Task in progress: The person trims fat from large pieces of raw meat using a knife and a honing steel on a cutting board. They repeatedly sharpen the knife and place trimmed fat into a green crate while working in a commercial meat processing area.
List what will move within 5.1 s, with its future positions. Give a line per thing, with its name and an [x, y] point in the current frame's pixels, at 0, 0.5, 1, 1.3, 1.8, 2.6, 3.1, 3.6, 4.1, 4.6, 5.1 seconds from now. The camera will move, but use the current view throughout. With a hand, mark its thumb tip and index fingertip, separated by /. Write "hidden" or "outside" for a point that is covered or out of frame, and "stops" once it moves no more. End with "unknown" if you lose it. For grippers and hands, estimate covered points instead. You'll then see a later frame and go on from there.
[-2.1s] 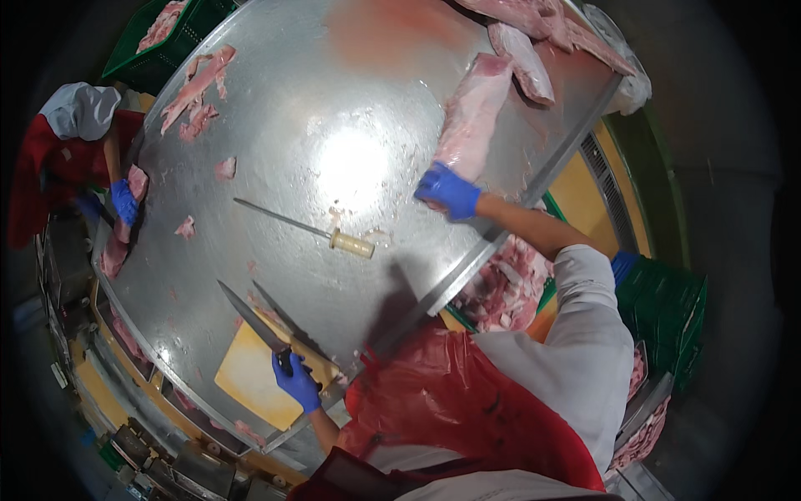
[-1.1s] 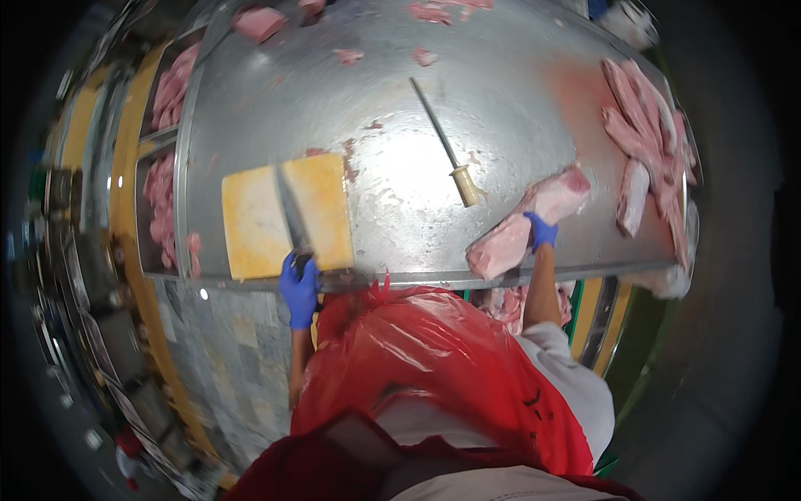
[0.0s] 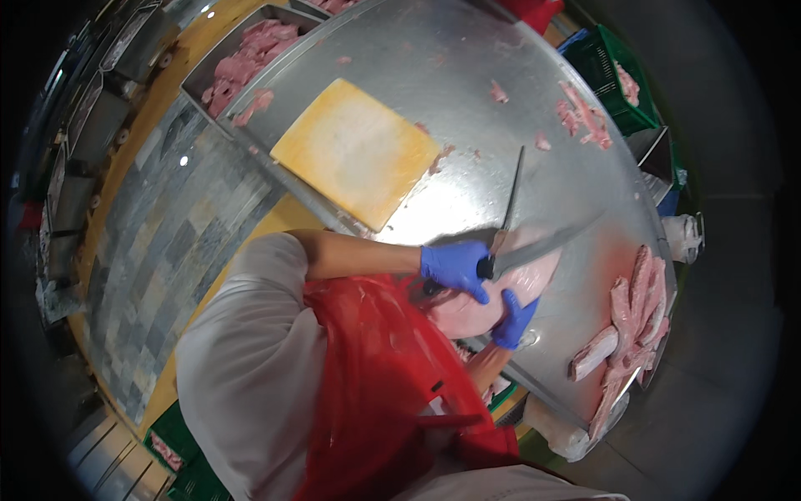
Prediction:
black-handled knife: [519, 254] [391, 187] [368, 174] [405, 207] [369, 161] [298, 167] [310, 111] [301, 111] [302, 111] [269, 116] [273, 105]
honing steel with cream handle: [512, 200] [512, 200] [519, 207] [467, 200] [372, 166] [508, 259] [512, 272] stops
large pork loin: [498, 286] [379, 156] [379, 156] [379, 156] [379, 156] [379, 156] [366, 142] [358, 134] [363, 138] [359, 134] [353, 137]
left hand: [481, 303]/[477, 275] [381, 226]/[367, 225] [339, 207]/[335, 203] [371, 215]/[365, 209] [330, 181]/[328, 177] [285, 198]/[281, 190] [300, 123]/[309, 112] [284, 121]/[299, 114] [287, 119]/[302, 113] [232, 127]/[251, 121] [256, 114]/[270, 108]
right hand: [504, 292]/[531, 274] [453, 212]/[478, 200] [504, 243]/[511, 249] [456, 251]/[454, 248] [394, 265]/[390, 253] [486, 294]/[490, 288] [387, 161]/[407, 149] [334, 136]/[354, 116] [334, 136]/[350, 119] [338, 119]/[353, 111] [346, 108]/[357, 112]

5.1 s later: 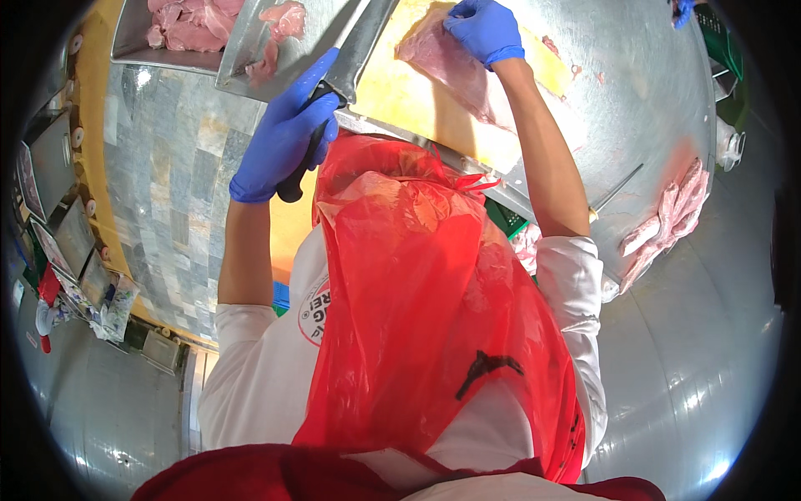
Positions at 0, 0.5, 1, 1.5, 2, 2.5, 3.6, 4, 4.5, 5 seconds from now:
black-handled knife: [350, 63] [408, 51] [412, 64] [436, 55] [450, 60] [442, 84] [442, 89] [449, 103] [451, 111] [462, 133]
large pork loin: [482, 78] [488, 81] [488, 85] [493, 86] [487, 87] [511, 117] stops
left hand: [333, 98]/[338, 61] [399, 80]/[401, 44] [401, 90]/[409, 52] [430, 71]/[433, 44] [444, 78]/[454, 43] [427, 109]/[439, 70] [450, 98]/[458, 60] [463, 114]/[464, 74] [461, 116]/[475, 77] [455, 151]/[467, 112]
right hand: [447, 15]/[458, 15] [456, 24]/[460, 39] [464, 16]/[458, 31] [479, 8]/[471, 17] [502, 10]/[499, 15] [527, 26]/[523, 33] [555, 4]/[536, 20] outside/[544, 28] [594, 37]/[579, 60] [615, 89]/[597, 107]

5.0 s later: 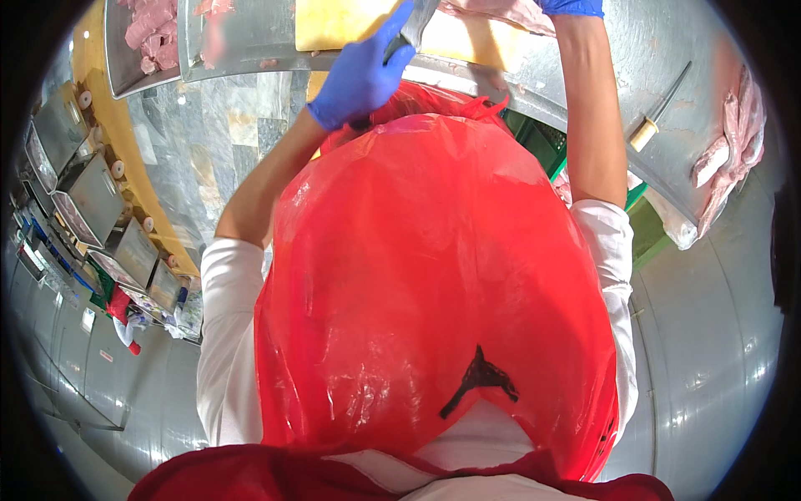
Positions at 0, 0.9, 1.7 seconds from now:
black-handled knife: [416, 25] [387, 10] [439, 25]
left hand: [415, 46]/[414, 2] outside [436, 36]/outside

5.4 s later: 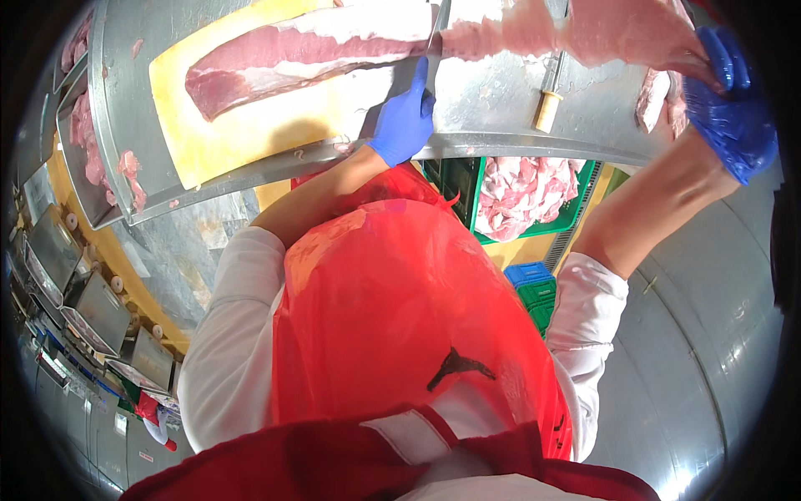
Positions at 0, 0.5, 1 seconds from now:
black-handled knife: [436, 48] [487, 52] [455, 72]
long strip of trimmed fat: hidden [670, 104] [713, 292]
left hand: [431, 90]/[420, 48] [478, 104]/[478, 68] [425, 129]/[428, 81]

